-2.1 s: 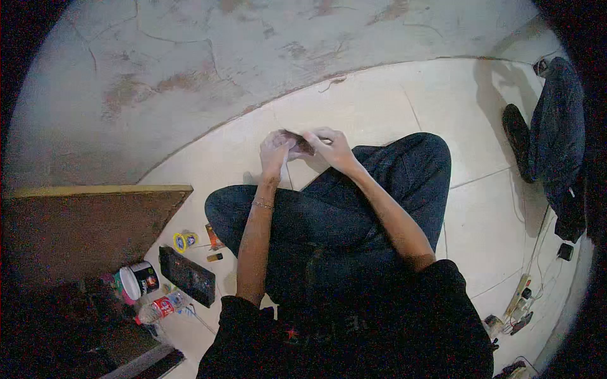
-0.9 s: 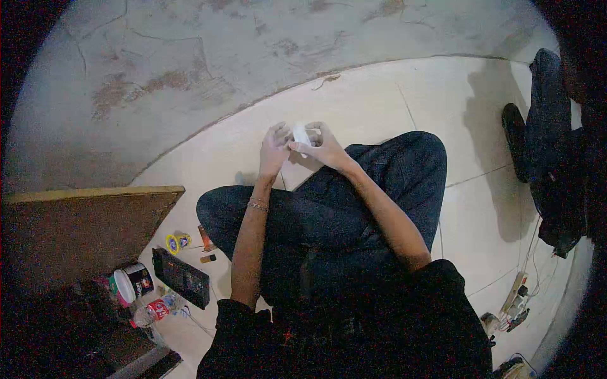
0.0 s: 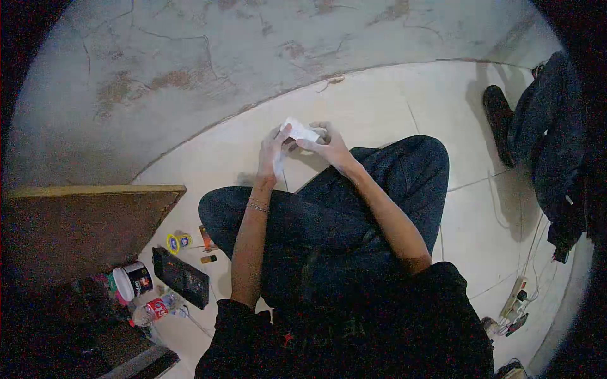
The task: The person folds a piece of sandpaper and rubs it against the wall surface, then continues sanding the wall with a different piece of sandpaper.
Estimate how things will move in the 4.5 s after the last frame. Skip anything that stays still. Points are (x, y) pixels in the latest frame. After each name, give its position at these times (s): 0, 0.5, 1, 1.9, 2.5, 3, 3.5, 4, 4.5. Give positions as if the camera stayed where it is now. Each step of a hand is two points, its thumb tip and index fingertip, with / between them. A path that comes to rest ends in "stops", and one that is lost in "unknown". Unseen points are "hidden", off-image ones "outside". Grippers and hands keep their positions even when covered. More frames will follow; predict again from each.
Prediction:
left hand: (288, 127)/(293, 126) (281, 125)/(286, 124) (273, 123)/(284, 121) (287, 128)/(290, 129) (286, 129)/(288, 129) stops
right hand: (301, 143)/(310, 126) (304, 135)/(307, 135) (303, 138)/(304, 140) (321, 122)/(319, 133) (322, 123)/(320, 127) (321, 124)/(320, 129) (323, 122)/(318, 127) (323, 125)/(318, 127) (321, 128)/(318, 128)

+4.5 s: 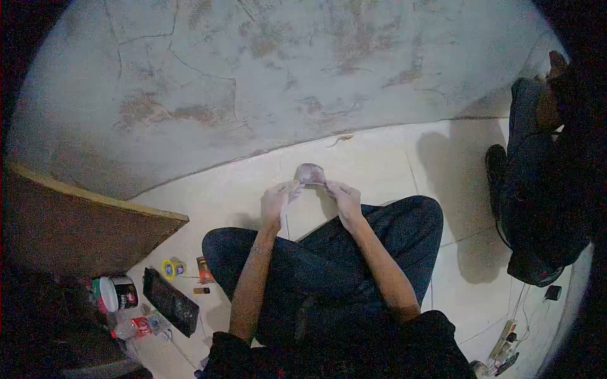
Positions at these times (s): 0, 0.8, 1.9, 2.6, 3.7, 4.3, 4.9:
folded sandpaper, white and brown: (310, 174) (311, 179) (317, 189) (338, 164) outside outside outside
left hand: (293, 184)/(296, 183) (300, 185)/(292, 184) (303, 184)/(306, 187) (310, 198)/(311, 193) (324, 205)/(317, 196) (324, 207)/(317, 197) (328, 213)/(319, 199)
right hand: (329, 184)/(326, 183) (321, 186)/(321, 185) (327, 178)/(319, 188) (330, 175)/(335, 161) (155, 1)/outside outside (157, 6)/outside

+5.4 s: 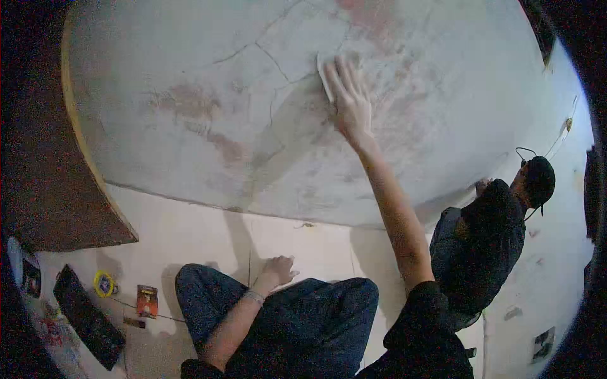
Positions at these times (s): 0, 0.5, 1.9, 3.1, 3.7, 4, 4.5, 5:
folded sandpaper, white and brown: (336, 75) (309, 133) (287, 81) (278, 137) (276, 147) (301, 95) (302, 90) (287, 101)
right hand: (328, 97)/(327, 67) (289, 149)/(300, 122) (265, 102)/(273, 72) (256, 157)/(265, 129) (266, 172)/(264, 143) (279, 120)/(287, 90) (288, 118)/(288, 88) (292, 127)/(277, 100)

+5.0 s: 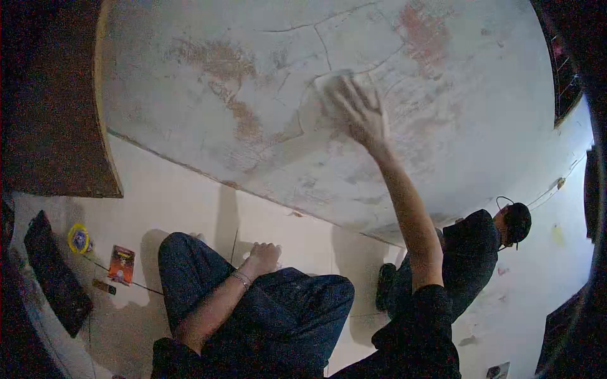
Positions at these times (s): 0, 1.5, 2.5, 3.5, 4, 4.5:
folded sandpaper, white and brown: (339, 92) (394, 81) (369, 103) (359, 110) (378, 87) (354, 126)
left hand: (278, 265)/(274, 253) (273, 265)/(267, 246) (274, 253)/(270, 241) (274, 249)/(268, 236) (275, 247)/(268, 236) (279, 252)/(272, 241)
right hand: (333, 117)/(332, 88) (372, 87)/(403, 75) (353, 108)/(375, 95) (342, 115)/(369, 105) (358, 93)/(385, 84) (337, 131)/(364, 121)

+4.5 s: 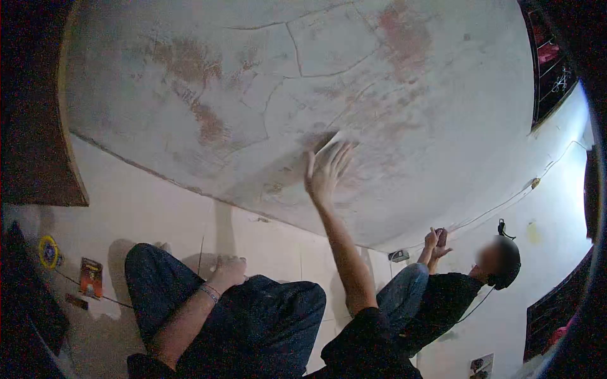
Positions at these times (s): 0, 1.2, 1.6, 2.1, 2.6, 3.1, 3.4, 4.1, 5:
folded sandpaper, white and brown: (330, 148) (291, 182) (246, 237) (243, 244) (330, 49) (344, 19) (262, 76) (283, 39) (261, 69)
left hand: (245, 279)/(238, 267) (247, 283)/(243, 270) (248, 259)/(249, 239) (233, 258)/(237, 237) (305, 76)/(345, 38) (315, 38)/(365, 13) (237, 101)/(269, 63) (270, 61)/(300, 15) (257, 92)/(271, 43)
right hand: (310, 154)/(342, 142) (293, 202)/(291, 182) (252, 254)/(244, 243) (248, 266)/(249, 255) (254, 252)/(255, 245) (249, 252)/(246, 249) (241, 255)/(239, 249) (244, 254)/(241, 249) (248, 252)/(244, 249)

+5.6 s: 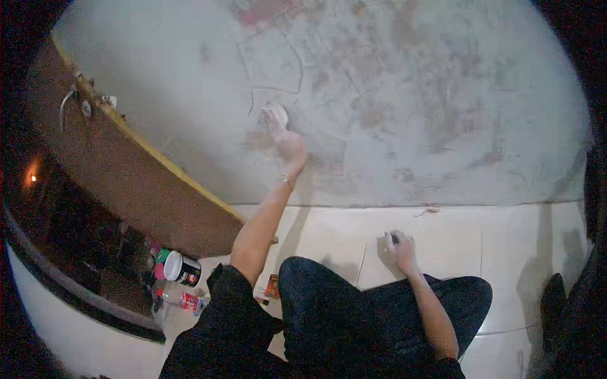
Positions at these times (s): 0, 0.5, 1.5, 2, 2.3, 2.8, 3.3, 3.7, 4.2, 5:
folded sandpaper, white and brown: (276, 117) (287, 114) (308, 112) (316, 95) (328, 141) (327, 142) (320, 138) (314, 116) (327, 162) (331, 178)
left hand: (290, 129)/(272, 107) (302, 125)/(280, 103) (317, 135)/(301, 103) (319, 120)/(310, 91) (330, 156)/(325, 130) (328, 156)/(321, 129) (323, 151)/(317, 124) (323, 139)/(312, 111) (316, 170)/(334, 157) (324, 192)/(336, 172)

